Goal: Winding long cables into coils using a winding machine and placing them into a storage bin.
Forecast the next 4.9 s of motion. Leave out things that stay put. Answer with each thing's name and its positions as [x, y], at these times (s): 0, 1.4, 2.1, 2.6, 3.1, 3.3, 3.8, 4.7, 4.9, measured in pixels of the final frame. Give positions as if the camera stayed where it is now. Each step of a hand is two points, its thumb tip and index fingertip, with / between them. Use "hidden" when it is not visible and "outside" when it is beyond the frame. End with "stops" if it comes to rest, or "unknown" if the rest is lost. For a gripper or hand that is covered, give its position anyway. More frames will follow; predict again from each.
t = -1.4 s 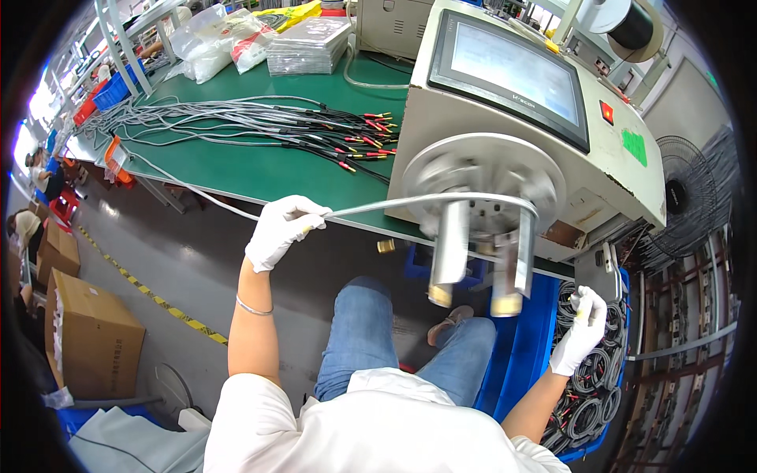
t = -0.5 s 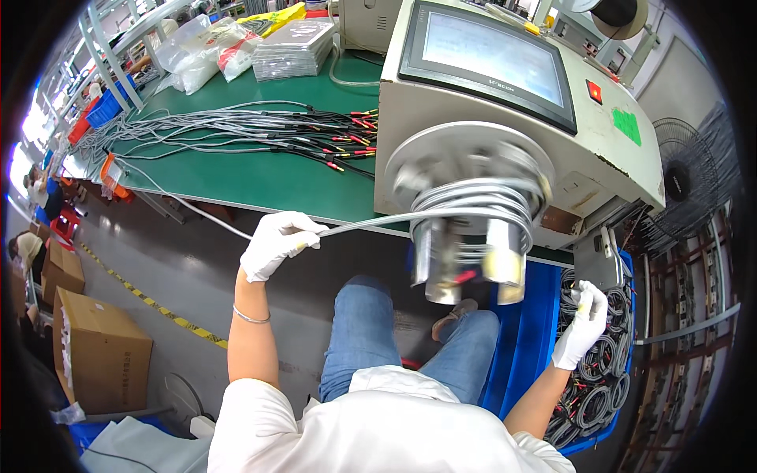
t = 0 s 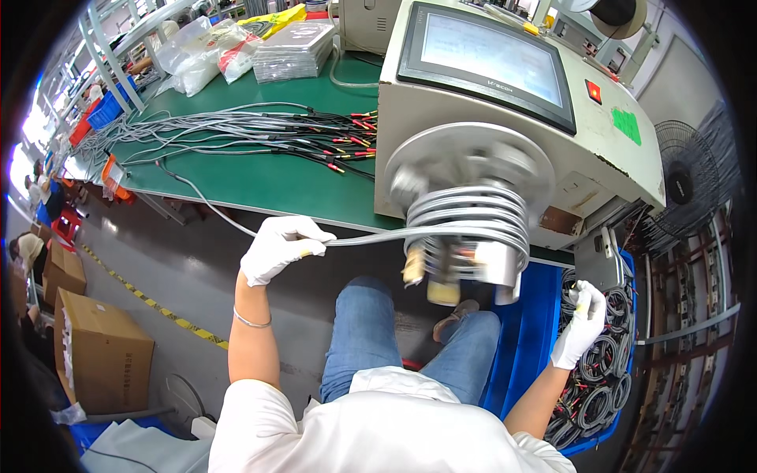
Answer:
grey braided cable with plugs: [467, 219] [449, 351] [549, 328] [554, 327] [568, 367] [605, 384] [632, 287] [617, 233] [587, 336]
left hand: [319, 248]/[324, 236] [410, 312]/[411, 268] [529, 351]/[526, 338] [545, 322]/[543, 317] [579, 341]/[566, 349] [593, 354]/[588, 361] [612, 262]/[619, 244] [593, 234]/[594, 225] [563, 335]/[567, 328]
right hand: [586, 292]/[585, 284] [478, 362]/[510, 328] [555, 321]/[560, 312] [560, 327]/[564, 329] [583, 330]/[598, 307] [617, 328]/[621, 318] [639, 240]/[633, 243] [619, 236]/[622, 228] [628, 280]/[634, 268]

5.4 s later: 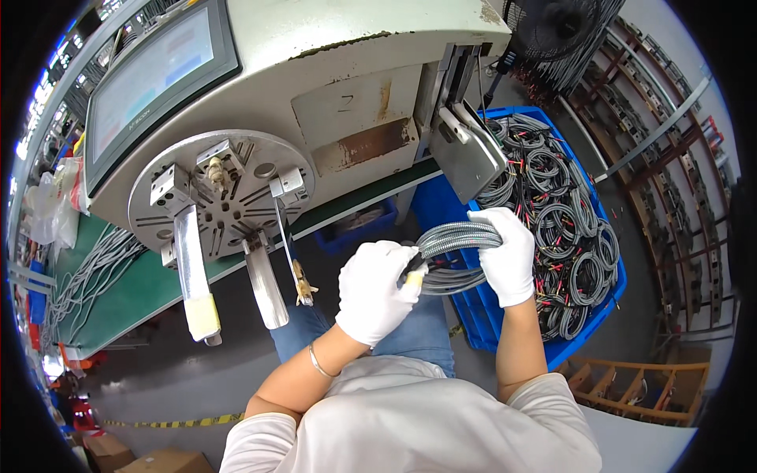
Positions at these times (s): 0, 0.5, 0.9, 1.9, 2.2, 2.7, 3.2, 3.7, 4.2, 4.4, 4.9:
grey braided cable with plugs: [455, 251] [451, 257] [431, 261] [456, 254] [544, 236] [524, 122] [475, 91] [472, 91] [481, 251] [507, 257] hidden
left hand: [428, 268]/[422, 247] [413, 293]/[407, 248] [424, 276]/[414, 259] [471, 273]/[457, 271] [516, 367]/[521, 334] [522, 172]/[500, 160] [442, 100]/[433, 98] [441, 110]/[433, 105] [437, 275]/[422, 267] [384, 327]/[373, 310] [215, 309]/[216, 306]
right hand: [488, 234]/[478, 215] [478, 242]/[469, 223] [458, 253]/[458, 236] [451, 242]/[446, 222] [559, 184]/[549, 166] [545, 121]/[536, 109] [476, 85]/[472, 91] [471, 88]/[470, 91] [518, 255]/[524, 227] [526, 243]/[527, 234] [546, 243]/[563, 229]

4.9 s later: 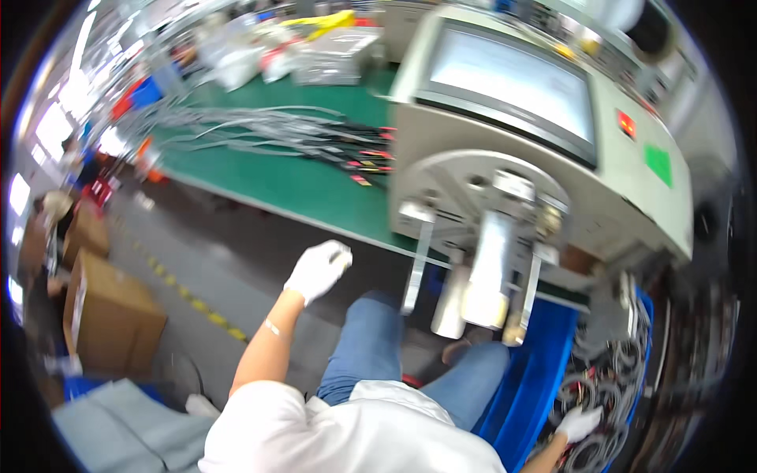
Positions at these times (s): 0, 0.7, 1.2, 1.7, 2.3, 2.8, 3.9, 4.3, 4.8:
grey braided cable with plugs: hidden [284, 150] [280, 135] [299, 54] [353, 264] [359, 187] [418, 214] [457, 226] [479, 242]
left hand: [345, 260]/[344, 257] [296, 154]/[295, 149] [293, 128]/[287, 133] [313, 50]/[325, 34] [483, 381]/[492, 369] [509, 223]/[525, 218] [337, 223]/[336, 215] [334, 232]/[334, 224] [335, 254]/[333, 248]
right hand: [585, 409]/[603, 407] [582, 395]/[588, 390] [591, 373]/[600, 364] [610, 346]/[620, 337] [490, 383]/[505, 363] [560, 308]/[566, 302] [596, 275]/[592, 269] [612, 309]/[608, 303] [617, 317]/[612, 310]

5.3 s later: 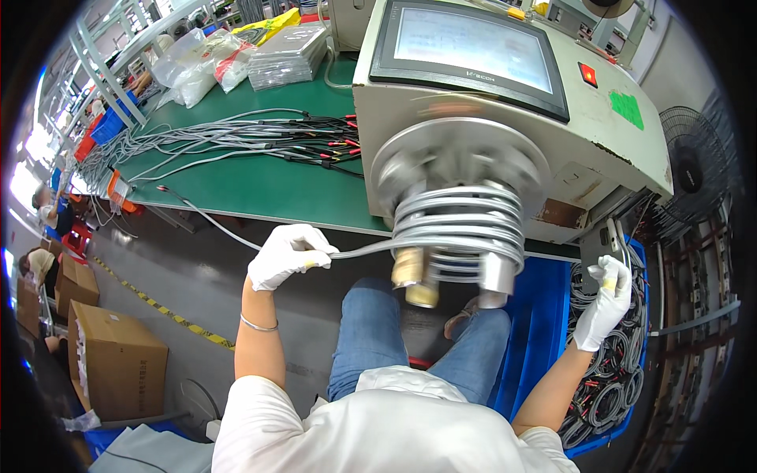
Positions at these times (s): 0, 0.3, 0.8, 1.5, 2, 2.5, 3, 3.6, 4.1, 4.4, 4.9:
grey braided cable with plugs: [457, 227] [458, 234] [460, 233] [455, 368] [557, 341] [577, 361] [611, 387] [622, 223] [623, 220] [610, 292] [570, 332]
left hand: [324, 262]/[322, 251] [338, 263]/[335, 252] [403, 299]/[392, 182] [428, 364]/[448, 333] [538, 364]/[535, 356] [572, 328]/[568, 330] [600, 332]/[600, 331] [610, 213]/[607, 201] [614, 212]/[605, 205] [597, 262]/[599, 240] [562, 342]/[573, 313]
right hand: [612, 265]/[606, 259] [603, 258]/[596, 253] [498, 271]/[545, 194] [481, 370]/[491, 337] [562, 333]/[575, 331] [597, 319]/[599, 309] [637, 318]/[629, 321] [616, 219]/[617, 216] [612, 214]/[616, 207] [636, 250]/[636, 247] [587, 322]/[586, 311]

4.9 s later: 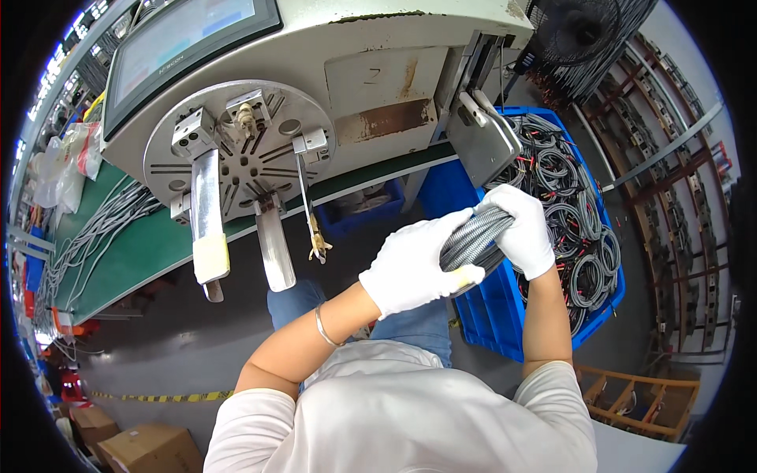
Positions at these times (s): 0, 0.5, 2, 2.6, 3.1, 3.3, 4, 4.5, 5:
grey braided cable with plugs: [475, 240] [463, 236] [458, 252] [562, 210] [526, 132] [511, 85] [487, 64] [498, 125] [584, 242]
left hand: [466, 259]/[466, 219] [446, 242]/[450, 212] [471, 258]/[458, 260] [511, 284]/[504, 249] [509, 152]/[508, 162] [490, 104]/[489, 115] [455, 79]/[447, 87] [445, 133]/[442, 116] [386, 305]/[384, 279]
right hand: [497, 218]/[487, 207] [482, 228]/[477, 215] [460, 230]/[461, 216] [578, 192]/[583, 178] [539, 142]/[536, 149] [533, 85]/[526, 96] [492, 69]/[488, 79] [538, 121]/[550, 107] [590, 232]/[600, 230]

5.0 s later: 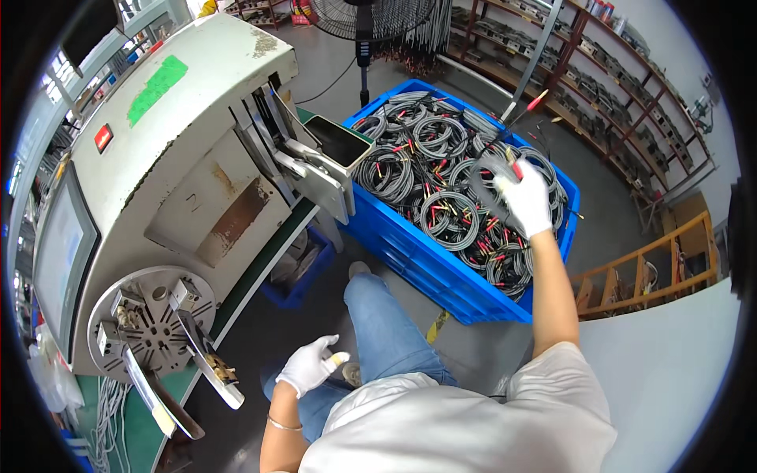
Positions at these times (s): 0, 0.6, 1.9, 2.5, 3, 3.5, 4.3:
grey braided cable with plugs: hidden hidden [43, 359] hidden [130, 335] [129, 329] [167, 353]
left hand: [348, 358]/[336, 336] [280, 400]/[270, 398] [46, 360]/[46, 355] [77, 398]/[72, 385] [134, 354]/[128, 336] [127, 358]/[118, 354] [173, 406]/[170, 403]
right hand: [496, 177]/[506, 167] [393, 233]/[391, 217] [375, 288]/[370, 286] [370, 272]/[363, 270] [340, 234]/[328, 229] [183, 295]/[180, 292] [208, 272]/[203, 267]

